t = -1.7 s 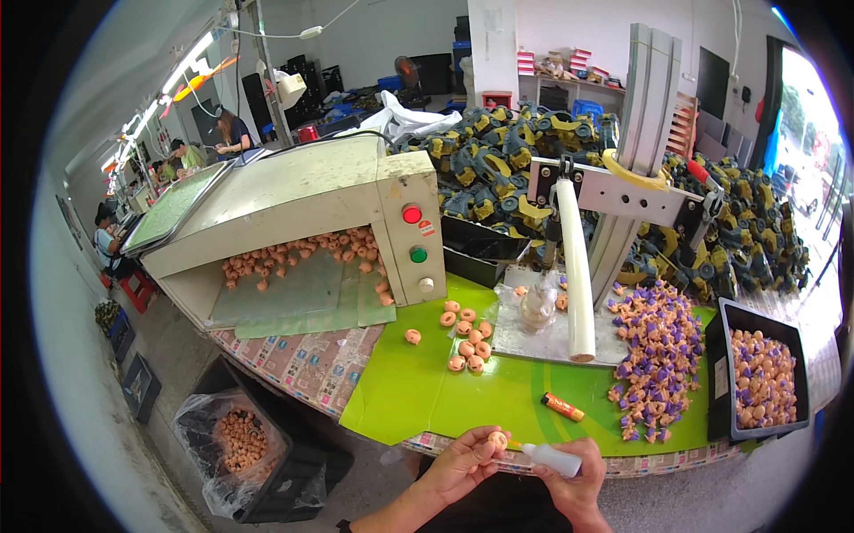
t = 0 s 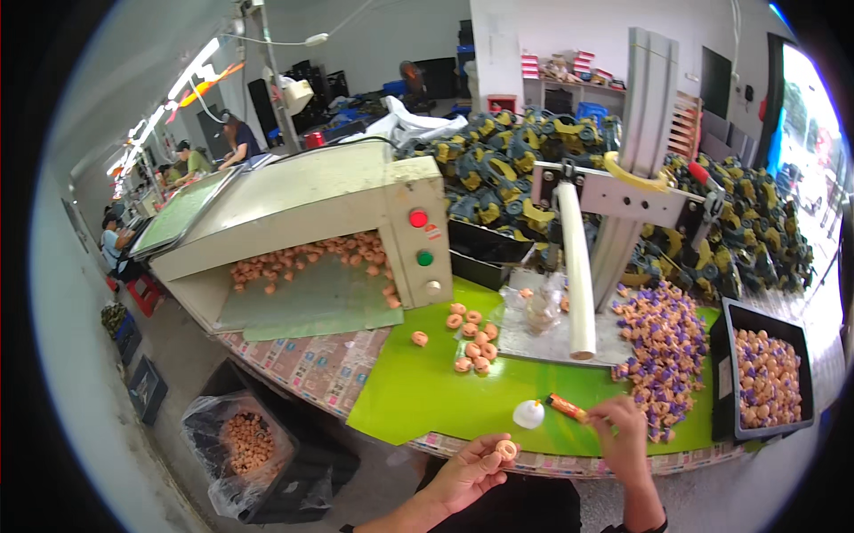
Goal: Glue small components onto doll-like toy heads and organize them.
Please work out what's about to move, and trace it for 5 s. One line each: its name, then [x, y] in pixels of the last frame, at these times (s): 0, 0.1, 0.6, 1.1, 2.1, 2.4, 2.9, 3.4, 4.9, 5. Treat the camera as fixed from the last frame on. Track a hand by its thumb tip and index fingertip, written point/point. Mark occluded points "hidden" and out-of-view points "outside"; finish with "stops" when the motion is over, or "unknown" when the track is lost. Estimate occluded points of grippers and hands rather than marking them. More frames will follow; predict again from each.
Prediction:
white glue bottle: [528, 414] [528, 414] [528, 414] [528, 414] [528, 414] [528, 414] [528, 414] [528, 414] [531, 413] [544, 422]
assembled doll with purple body: hidden hidden hidden hidden [547, 304] [569, 312] [747, 348] hidden hidden hidden
peach doll head: [506, 450] [512, 449] [525, 462] [517, 455] [441, 420] [448, 388] [491, 328] [535, 307] hidden hidden
small purple doll body: [587, 418] [562, 440] [539, 462] [530, 457] [435, 408] [441, 375] [480, 320] [528, 302] hidden hidden
left hand: [497, 458]/[507, 438] [503, 454]/[513, 437] [518, 466]/[525, 453] [517, 461]/[517, 448] [434, 413]/[438, 411] [437, 383]/[449, 384] [488, 333]/[491, 335] [543, 310]/[533, 301] [469, 408]/[485, 393] [474, 418]/[489, 403]
right hand: [592, 420]/[593, 414] [568, 440]/[571, 430] [545, 460]/[548, 453] [535, 453]/[537, 444] [554, 335]/[551, 323] [578, 337]/[570, 325] [750, 360]/[752, 350] [622, 363]/[617, 348] [517, 424]/[535, 399] [529, 429]/[546, 406]

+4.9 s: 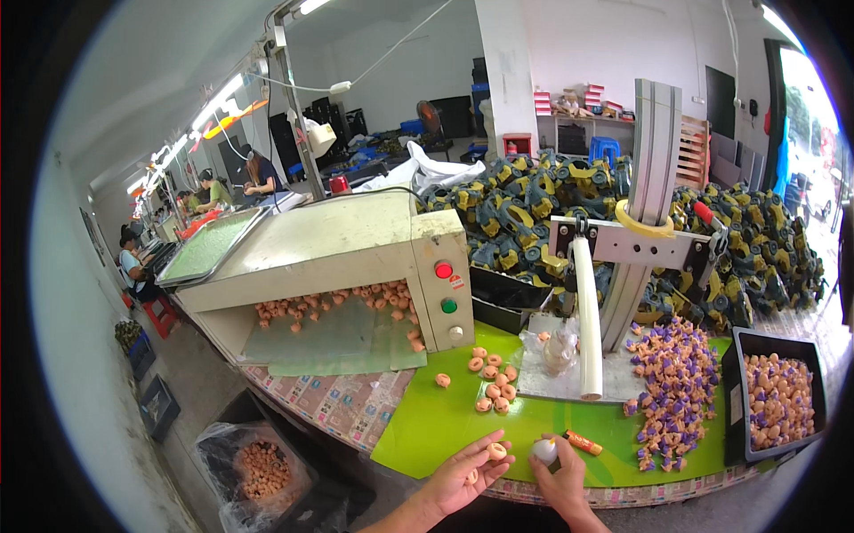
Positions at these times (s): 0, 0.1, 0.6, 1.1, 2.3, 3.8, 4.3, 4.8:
white glue bottle: [544, 452] [557, 460] [578, 485] [574, 486] [579, 483] [544, 452] stops
white press lever: [587, 316] [587, 316] [587, 316] [587, 316] [587, 316] [587, 316] [587, 316] [571, 302]
peach doll head: [496, 452] [501, 459] [516, 468] [515, 467] [516, 469] [536, 485] [540, 495] [510, 473]
small purple doll body: hidden hidden [631, 407] [631, 407] [631, 407] [557, 485] [554, 496] [521, 466]
left hand: [485, 448]/[500, 434] [490, 458]/[504, 444] [506, 470]/[517, 458] [511, 472]/[520, 458] [511, 479]/[512, 461] [529, 490]/[536, 474] [536, 501]/[540, 487] [505, 477]/[508, 465]
right hand: [531, 462]/[549, 439] [543, 467]/[558, 445] [554, 494]/[580, 480] [552, 494]/[576, 480] [560, 489]/[583, 477] [561, 490]/[561, 480] [555, 498]/[557, 492] [557, 367]/[547, 342]

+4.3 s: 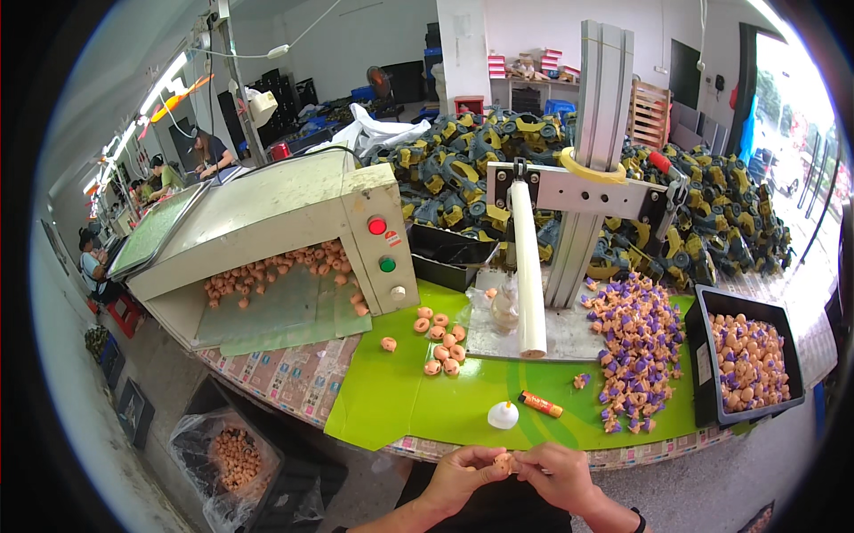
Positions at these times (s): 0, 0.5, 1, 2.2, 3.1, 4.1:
white glue bottle: [503, 416] [503, 416] [503, 416] [503, 416] [503, 416] [538, 443]
white press lever: [528, 266] [512, 250] [527, 264] stops
peach doll head: [503, 461] [467, 439] [406, 422] [502, 310] hidden hidden
small purple doll body: [515, 464] [476, 432] [401, 413] [506, 301] hidden hidden
left hand: [499, 468]/[502, 453] [462, 444]/[464, 431] [400, 426]/[406, 416] [507, 311]/[498, 303] [455, 351]/[460, 337] [454, 432]/[472, 421]
right hand: [517, 464]/[519, 459] [498, 321]/[482, 293] [520, 312]/[516, 301] [564, 266]/[567, 234] [488, 383]/[506, 303] [518, 453]/[538, 433]

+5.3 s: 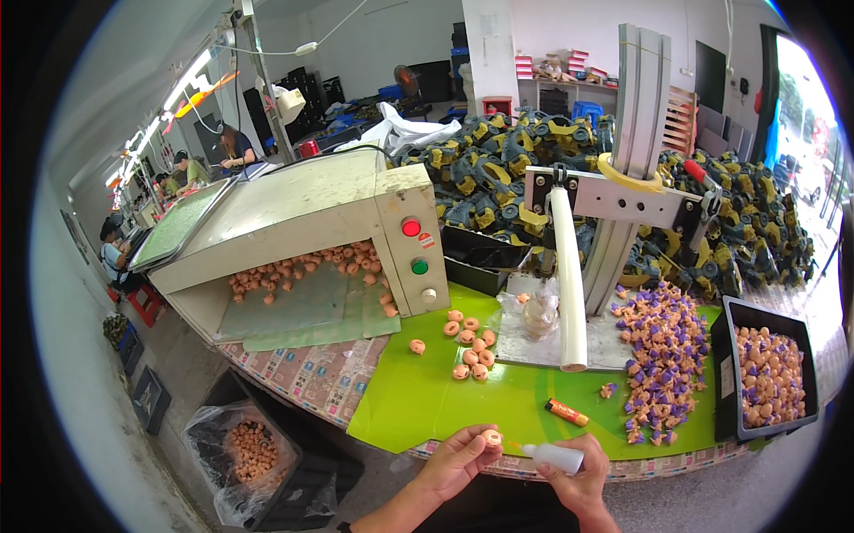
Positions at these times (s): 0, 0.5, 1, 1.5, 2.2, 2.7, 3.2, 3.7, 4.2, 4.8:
white glue bottle: [556, 457] [521, 418] stops
white press lever: [570, 276] [570, 276] [570, 276] [570, 276] [570, 276] [570, 276] [574, 67] [556, 136] stops
peach doll head: hidden hidden hidden hidden hidden hidden hidden [545, 316] [765, 358] hidden
peach doll head: [491, 437] [473, 438] [494, 451] [521, 461] [521, 468] [517, 458] [484, 440] [430, 386] [515, 326] [535, 316]
small purple doll body: [607, 390] [607, 390] [602, 396] [542, 461] [534, 473] [527, 462] [490, 429] [428, 372] [512, 314] [536, 308]
left hand: [477, 440]/[491, 429] [466, 442]/[474, 428] [477, 450]/[496, 442] [511, 464]/[524, 452] [517, 475]/[522, 463] [514, 465]/[517, 454] [473, 442]/[482, 436] [422, 387]/[433, 382] [513, 327]/[517, 328] [537, 319]/[528, 308]
right hand: [537, 466]/[558, 453] [519, 430]/[536, 409] [605, 395]/[605, 389] [540, 466]/[546, 456] [542, 477]/[543, 467] [536, 465]/[538, 454] [554, 152]/[543, 101] [543, 339]/[544, 325] [755, 368]/[768, 353] [618, 277]/[625, 242]

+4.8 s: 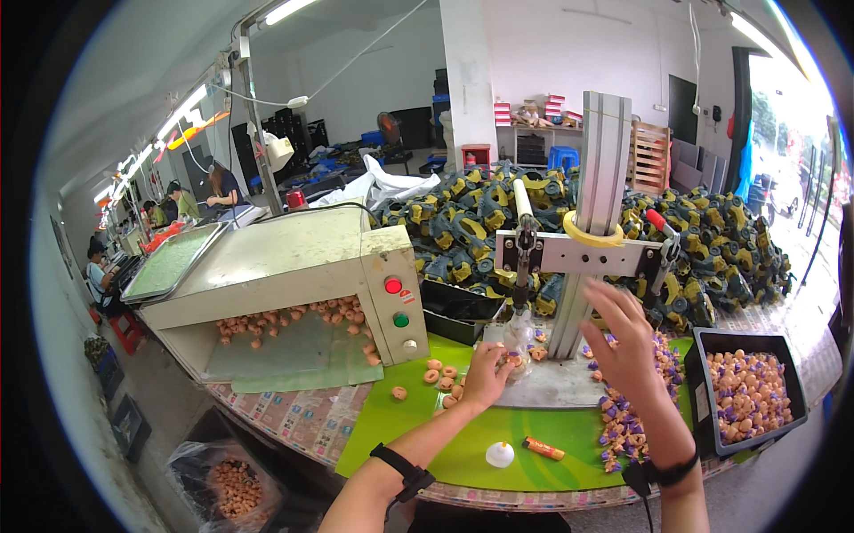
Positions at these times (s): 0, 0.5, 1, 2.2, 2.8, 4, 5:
white glue bottle: [499, 454] [499, 454] [499, 454] [499, 454] [499, 454] [534, 485] [520, 460]
white press lever: [523, 203] [552, 280] [540, 329] stops
peach doll head: hidden hidden hidden [430, 401] [427, 447] [479, 473] [462, 464]
handful of peach doll heads: [440, 373] [440, 373] [440, 373] hidden [408, 478] [455, 506] [446, 500]
left hand: [514, 364]/[506, 354] [513, 372]/[509, 357] [451, 416]/[426, 365] [443, 402]/[436, 388] [418, 449]/[428, 443] [468, 478]/[482, 467] [453, 472]/[461, 458]
right hand: [585, 326]/[591, 294] [504, 290]/[512, 238] [522, 442]/[549, 388] [532, 498]/[530, 486] [516, 473]/[533, 444] [514, 495]/[538, 479] [509, 469]/[525, 454]

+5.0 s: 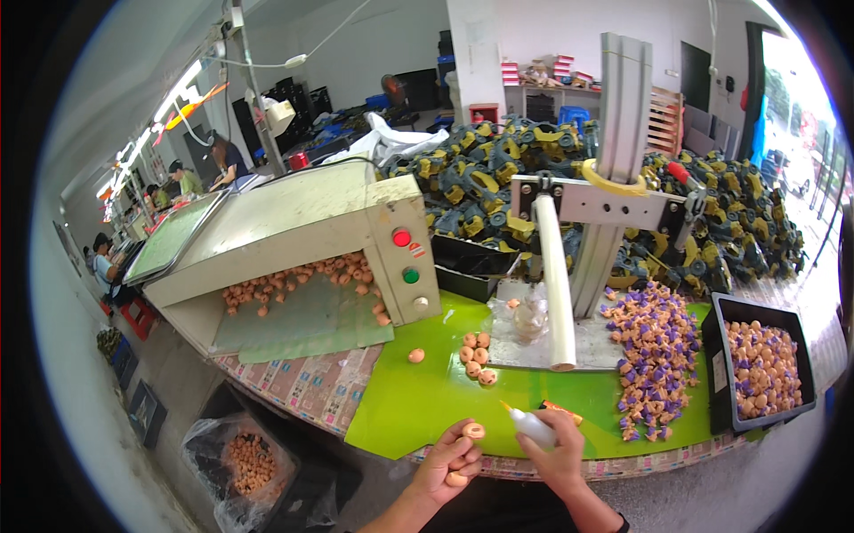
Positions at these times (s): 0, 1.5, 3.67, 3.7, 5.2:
white glue bottle: [532, 426] [510, 415] stops
white press lever: [556, 280] [556, 280] [557, 110] [547, 96] [522, 157]
peach doll head: [472, 432] [518, 460] [442, 448] [442, 448] [515, 321]
small purple doll body: hidden [533, 458] [442, 435] [442, 435] [508, 311]
handful of peach doll heads: [456, 472] [488, 498] [425, 484] [426, 484] hidden
left hand: [463, 440]/[471, 425] [505, 464]/[519, 452] [437, 449]/[446, 452] [438, 448]/[447, 452] [517, 324]/[513, 317]
right hand: [521, 436]/[537, 419] [535, 462]/[536, 447] [525, 215]/[521, 146] [527, 178]/[528, 111] [682, 365]/[683, 355]

